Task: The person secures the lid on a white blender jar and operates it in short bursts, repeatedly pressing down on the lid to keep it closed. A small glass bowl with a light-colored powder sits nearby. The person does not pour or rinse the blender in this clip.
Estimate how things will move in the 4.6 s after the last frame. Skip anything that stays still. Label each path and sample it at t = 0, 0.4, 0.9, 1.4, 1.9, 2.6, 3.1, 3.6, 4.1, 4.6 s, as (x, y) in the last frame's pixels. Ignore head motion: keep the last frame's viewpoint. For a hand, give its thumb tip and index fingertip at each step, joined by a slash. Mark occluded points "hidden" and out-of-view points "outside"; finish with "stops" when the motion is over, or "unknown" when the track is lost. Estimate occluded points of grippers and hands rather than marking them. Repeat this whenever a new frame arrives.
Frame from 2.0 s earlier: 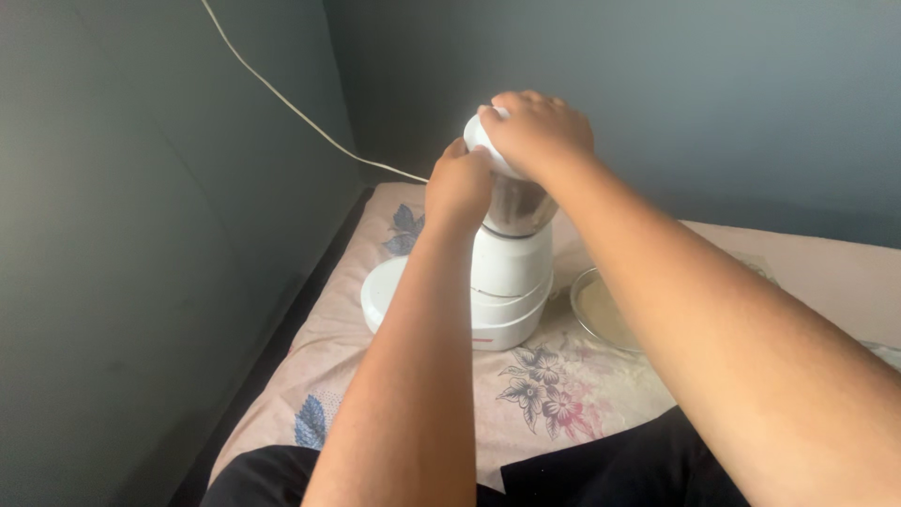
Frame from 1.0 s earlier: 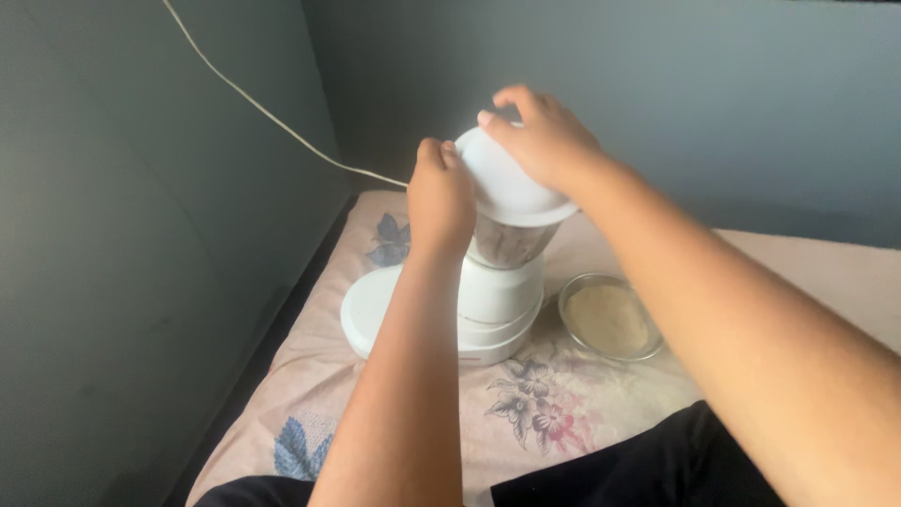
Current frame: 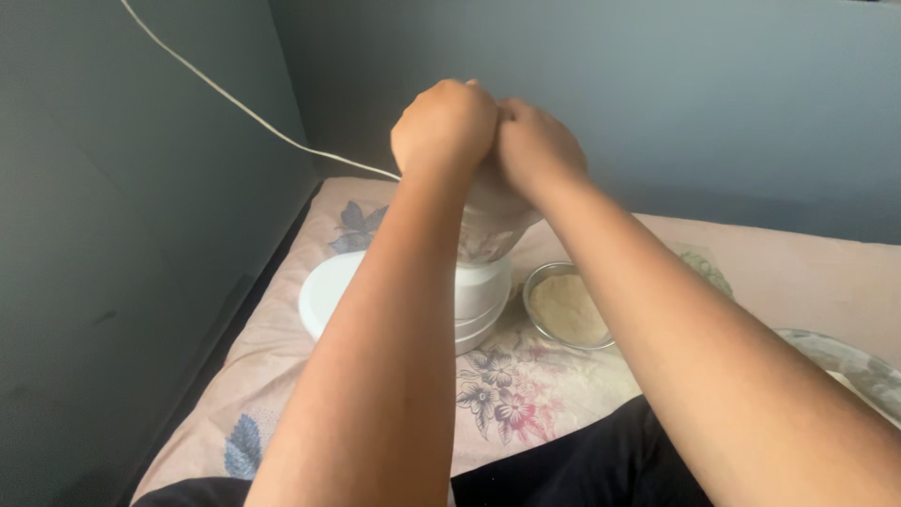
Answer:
left hand: (468, 83)/(464, 118) (462, 102)/(451, 130) (475, 91)/(445, 118) (437, 78)/(410, 95) (444, 98)/(444, 115) (442, 97)/(441, 123) (463, 88)/(457, 97) (433, 110)/(443, 134) (429, 115)/(435, 131) (423, 108)/(424, 130)
right hand: (504, 111)/(497, 109) (486, 103)/(483, 116) (484, 102)/(475, 109) (490, 104)/(486, 96) (469, 103)/(465, 107) (466, 94)/(465, 107) (503, 96)/(505, 101) (474, 105)/(464, 118) (489, 109)/(476, 120) (503, 113)/(487, 118)

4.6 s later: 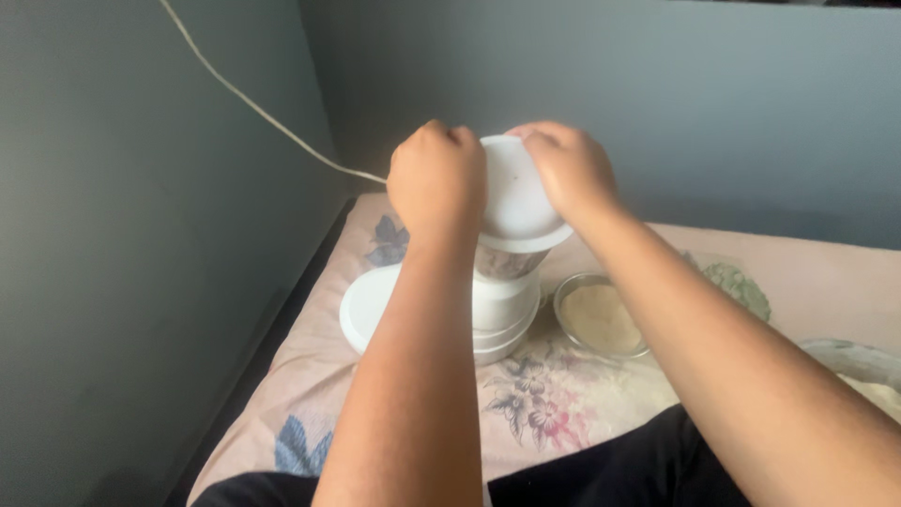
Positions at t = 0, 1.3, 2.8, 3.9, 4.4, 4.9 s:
white round blender lid: (510, 192) (516, 185) (509, 149) (502, 169) (495, 134) (499, 140)
left hand: (454, 134)/(453, 153) (517, 116)/(480, 136) (502, 108)/(486, 123) (466, 117)/(458, 135) (473, 94)/(457, 100) (484, 93)/(465, 105)
right hand: (528, 136)/(512, 140) (530, 125)/(520, 138) (530, 99)/(527, 119) (535, 113)/(531, 127) (520, 107)/(515, 105) (527, 105)/(523, 106)

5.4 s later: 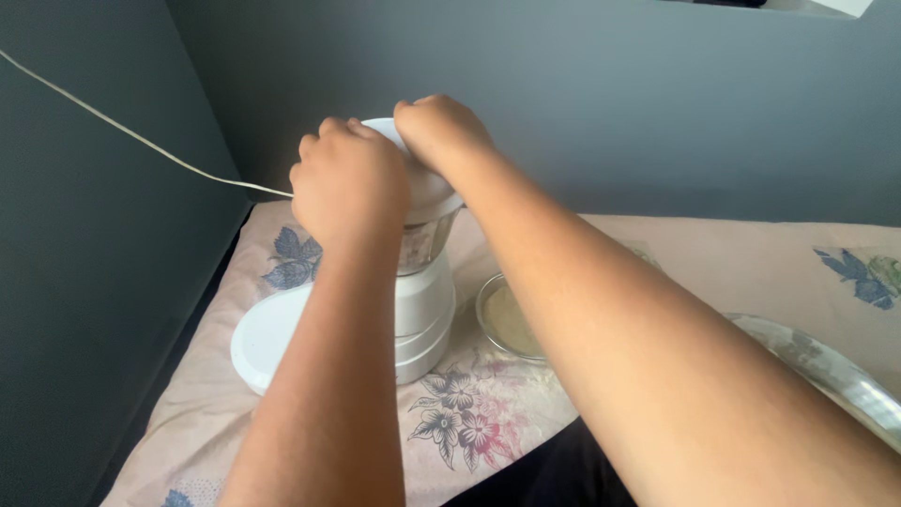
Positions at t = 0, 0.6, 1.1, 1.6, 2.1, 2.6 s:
white round blender lid: (396, 170) (404, 185) (402, 172) (410, 185) (422, 198) (401, 182)
left hand: (354, 125)/(348, 146) (362, 142)/(352, 152) (371, 129)/(368, 131) (366, 144)/(354, 156) (369, 169)/(348, 176) (365, 129)/(338, 146)
right hand: (404, 110)/(408, 133) (419, 119)/(425, 140) (434, 113)/(441, 134) (394, 125)/(402, 141) (395, 126)/(409, 144) (393, 113)/(416, 139)

